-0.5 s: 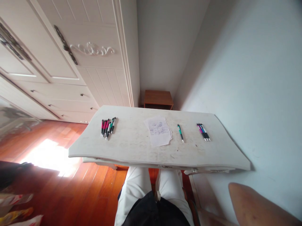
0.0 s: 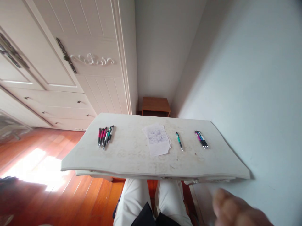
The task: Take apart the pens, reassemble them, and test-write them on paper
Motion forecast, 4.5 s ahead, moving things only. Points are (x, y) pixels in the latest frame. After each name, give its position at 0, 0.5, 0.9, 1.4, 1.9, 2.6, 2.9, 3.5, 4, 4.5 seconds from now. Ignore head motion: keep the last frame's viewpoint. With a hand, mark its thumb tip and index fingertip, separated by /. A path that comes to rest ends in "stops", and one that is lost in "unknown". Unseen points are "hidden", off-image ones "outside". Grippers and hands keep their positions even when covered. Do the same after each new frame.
green pen with black grip: (179, 141) (179, 141) (179, 141) (179, 137) (180, 142) (188, 138) (192, 140) (195, 140) (182, 141) (180, 145)

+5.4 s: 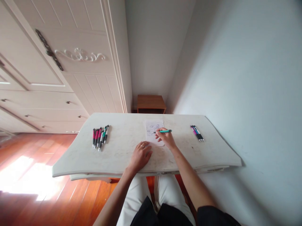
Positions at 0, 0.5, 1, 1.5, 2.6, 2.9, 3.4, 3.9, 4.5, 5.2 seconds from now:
green pen with black grip: (163, 132) (158, 131) (159, 133) (160, 132) (160, 132) (160, 132) (160, 132) (157, 132) (155, 132) (154, 133)
right hand: (157, 132)/(157, 132) (154, 132)/(153, 133) (153, 133)/(153, 134) (155, 133)/(153, 134) (155, 132)/(154, 133) (155, 132)/(154, 133) (155, 132)/(153, 133) (152, 132)/(151, 132) (150, 133)/(149, 135) (150, 133)/(149, 134)

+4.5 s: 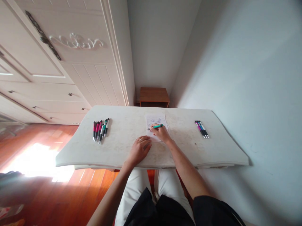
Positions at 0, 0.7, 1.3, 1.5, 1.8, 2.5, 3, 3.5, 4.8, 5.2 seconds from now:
green pen with black grip: (156, 127) (155, 127) (156, 127) (156, 127) (162, 125) (197, 134) (205, 133) (210, 126) (205, 128) (206, 129)
right hand: (151, 128)/(150, 129) (151, 127)/(150, 129) (151, 127)/(150, 130) (151, 128)/(150, 130) (156, 124)/(155, 127) (195, 135)/(207, 126) (203, 135)/(215, 125) (209, 127)/(209, 126) (211, 128)/(207, 128) (200, 139)/(196, 137)

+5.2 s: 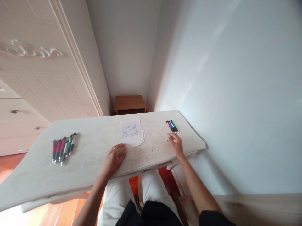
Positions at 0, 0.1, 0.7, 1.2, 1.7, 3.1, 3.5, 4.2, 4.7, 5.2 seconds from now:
pink pen with black grip: (54, 151) (54, 151) (54, 151) (54, 151) (49, 157) (129, 158) (131, 146) (128, 147) stops
left hand: (126, 151)/(127, 148) (125, 151)/(127, 148) (93, 151)/(96, 148) (52, 161)/(55, 158) (44, 166)/(43, 159) (130, 141)/(129, 139) (128, 144)/(129, 141) (121, 151)/(122, 148) stops
right hand: (170, 136)/(167, 135) (163, 139)/(160, 139) (150, 148)/(148, 148) (150, 149)/(149, 148) (150, 149)/(149, 148) (131, 148)/(128, 148) (133, 142)/(134, 139) (138, 139)/(138, 146) (140, 140)/(142, 151) (140, 140)/(141, 149)

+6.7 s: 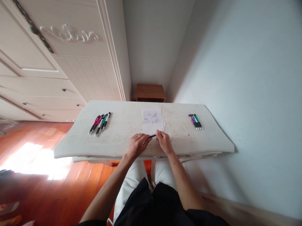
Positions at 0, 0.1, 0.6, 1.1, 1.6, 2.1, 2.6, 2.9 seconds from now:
left hand: (150, 140)/(150, 138) (150, 139)/(150, 137) (149, 138)/(150, 139) (145, 139)/(149, 140) (150, 139)/(147, 133) (143, 134)/(143, 135) (139, 132)/(140, 133) (139, 131)/(140, 133)
right hand: (157, 131)/(158, 140) (157, 131)/(158, 140) (156, 133)/(158, 140) (155, 135)/(157, 142) (161, 131)/(159, 138) (159, 132)/(158, 135) (157, 134)/(157, 129) (158, 132)/(155, 136)

